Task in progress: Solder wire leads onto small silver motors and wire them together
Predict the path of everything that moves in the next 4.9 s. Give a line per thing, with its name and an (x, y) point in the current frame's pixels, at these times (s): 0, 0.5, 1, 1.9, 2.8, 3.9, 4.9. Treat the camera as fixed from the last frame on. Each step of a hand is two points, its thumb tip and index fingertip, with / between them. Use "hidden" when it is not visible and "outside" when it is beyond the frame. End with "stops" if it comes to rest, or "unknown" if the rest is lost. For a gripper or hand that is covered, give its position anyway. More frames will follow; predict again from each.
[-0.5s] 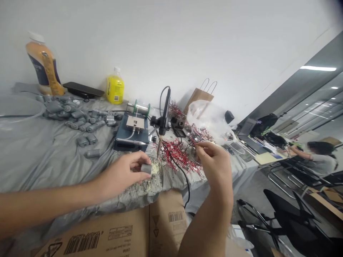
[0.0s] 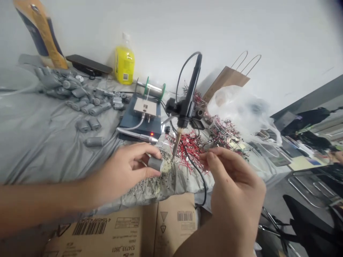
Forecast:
small silver motor: (155, 163) (161, 167) (161, 162) stops
thin red wire lead: (198, 157) (202, 157) (193, 162) (189, 164) (185, 165) stops
left hand: (162, 174)/(158, 160) (166, 174)/(168, 162) (167, 166)/(167, 154) (166, 165)/(168, 155) (164, 163)/(169, 156) (155, 158)/(167, 154) (157, 158)/(168, 154)
right hand: (210, 152)/(209, 153) (213, 163)/(210, 159) (201, 164)/(203, 160) (198, 167)/(196, 164) (195, 168)/(190, 167) (194, 169)/(191, 165) (194, 168)/(189, 166)

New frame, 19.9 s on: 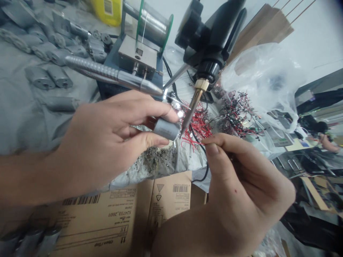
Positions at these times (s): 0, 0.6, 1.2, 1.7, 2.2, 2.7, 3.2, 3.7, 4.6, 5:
small silver motor: (167, 129) (166, 130) (166, 129) (166, 130) (166, 131) (165, 132) (164, 134) (158, 126) (166, 129) (166, 129)
thin red wire lead: (193, 142) (193, 142) (193, 142) (192, 142) (192, 143) (191, 142) (190, 142) (203, 143) (196, 140) (196, 139)
left hand: (166, 124)/(169, 120) (168, 124)/(171, 120) (163, 126)/(174, 120) (161, 125)/(170, 122) (164, 121)/(165, 121) (158, 127)/(172, 123) (159, 133)/(171, 126) (155, 133)/(167, 123) (168, 124)/(171, 120) (163, 124)/(169, 118)
right hand: (213, 145)/(207, 143) (210, 145)/(206, 142) (212, 145)/(206, 141) (213, 146)/(207, 141) (212, 146)/(206, 141) (209, 147)/(206, 142) (207, 145)/(201, 147) (219, 146)/(213, 146) (212, 145)/(206, 142) (214, 144)/(207, 141)

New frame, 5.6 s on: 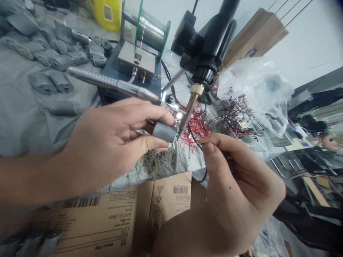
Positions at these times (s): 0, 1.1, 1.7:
left hand: (158, 125)/(165, 121) (161, 132)/(168, 124) (157, 125)/(163, 123)

